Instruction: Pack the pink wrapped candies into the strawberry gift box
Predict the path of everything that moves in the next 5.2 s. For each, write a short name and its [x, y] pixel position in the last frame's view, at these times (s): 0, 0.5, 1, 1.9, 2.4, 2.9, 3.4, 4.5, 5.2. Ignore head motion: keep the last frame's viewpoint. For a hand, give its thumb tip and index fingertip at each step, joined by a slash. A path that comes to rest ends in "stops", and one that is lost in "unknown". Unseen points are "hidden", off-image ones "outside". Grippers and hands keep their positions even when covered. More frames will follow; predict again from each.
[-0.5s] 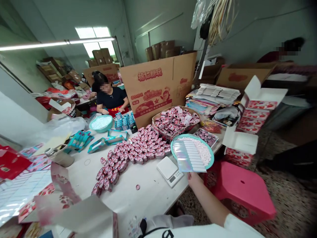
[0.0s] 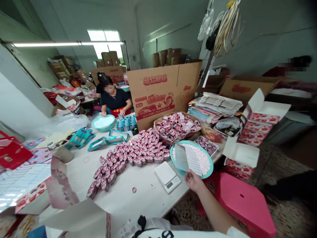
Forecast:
holographic sticker sheet: [188, 159] [168, 165] [122, 163] [126, 192] [124, 194] [122, 190] [123, 188] [108, 215] [115, 223]
right hand: [188, 168]/[190, 170] [168, 168]/[168, 165] [133, 166]/[130, 166] [146, 179]/[146, 184] [145, 166]/[149, 162] [138, 184]/[134, 172] [147, 182]/[138, 168] [134, 182]/[128, 186] [127, 190]/[123, 186]

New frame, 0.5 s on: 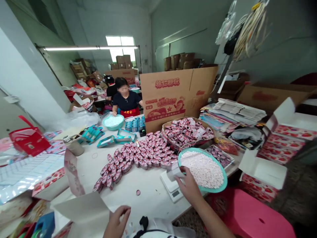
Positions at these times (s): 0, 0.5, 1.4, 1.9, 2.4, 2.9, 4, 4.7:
holographic sticker sheet: [176, 172] [131, 163] [132, 194] [131, 196] [129, 191] [130, 189] [113, 215] [120, 224]
right hand: [176, 175]/[176, 172] [141, 168]/[138, 168] [155, 184]/[154, 189] [154, 170]/[157, 166] [146, 187]/[142, 175] [155, 187]/[146, 171] [141, 185]/[135, 188] [134, 192]/[130, 187]

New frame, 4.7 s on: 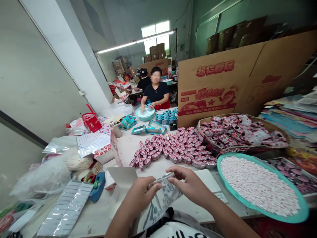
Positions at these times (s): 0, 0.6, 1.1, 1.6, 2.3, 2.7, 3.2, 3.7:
holographic sticker sheet: [158, 200] [153, 204] [154, 209] [156, 208] [147, 206] [149, 203] [152, 182] [153, 176]
left hand: [161, 184]/[157, 192] [153, 179]/[156, 188] [151, 186]/[151, 199] [155, 191]/[159, 191] [156, 189]/[158, 185] [157, 181]/[158, 180] [157, 171]/[159, 167] [160, 166]/[163, 161]
right hand: [170, 179]/[166, 173] [162, 179]/[154, 178] [159, 183]/[153, 186] [163, 185]/[160, 187] [160, 184]/[164, 193] [162, 177]/[172, 188] [163, 167]/[167, 177] [165, 158]/[164, 166]

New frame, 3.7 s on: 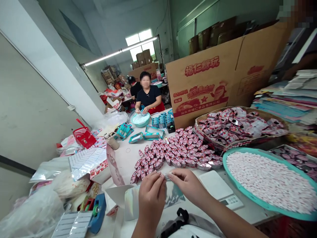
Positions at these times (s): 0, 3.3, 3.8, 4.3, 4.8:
holographic sticker sheet: [156, 197] [239, 155] stops
pink oval candy pack: hidden [148, 172] [151, 178] [180, 217] [181, 201]
right hand: [167, 173]/[167, 182] [152, 171]/[148, 172] [153, 177]/[150, 175] [184, 218]/[175, 210] [182, 199]/[178, 184]

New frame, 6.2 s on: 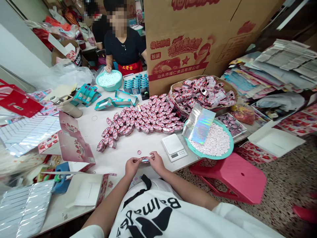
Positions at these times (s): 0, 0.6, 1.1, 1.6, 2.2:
pink oval candy pack: [145, 160] [145, 159] [145, 158] [146, 161] [108, 191]
left hand: [142, 159]/[141, 160] [142, 158]/[141, 160] [146, 160]/[146, 157] [145, 161]/[148, 157] [113, 194]/[112, 185]
right hand: [148, 158]/[149, 155] [150, 159]/[148, 159] [149, 159]/[146, 158] [149, 159]/[148, 159] [160, 167]/[158, 167]

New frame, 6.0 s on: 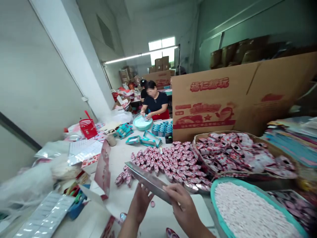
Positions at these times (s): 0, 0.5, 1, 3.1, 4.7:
holographic sticker sheet: [151, 182] [133, 188] [145, 191] [133, 198] [133, 196]
pink oval candy pack: [171, 233] [171, 233] [171, 233] [171, 233] outside
right hand: [172, 195]/[163, 187] [154, 210]/[145, 204] [173, 201]/[168, 184] [160, 218]/[159, 216] [186, 236]/outside

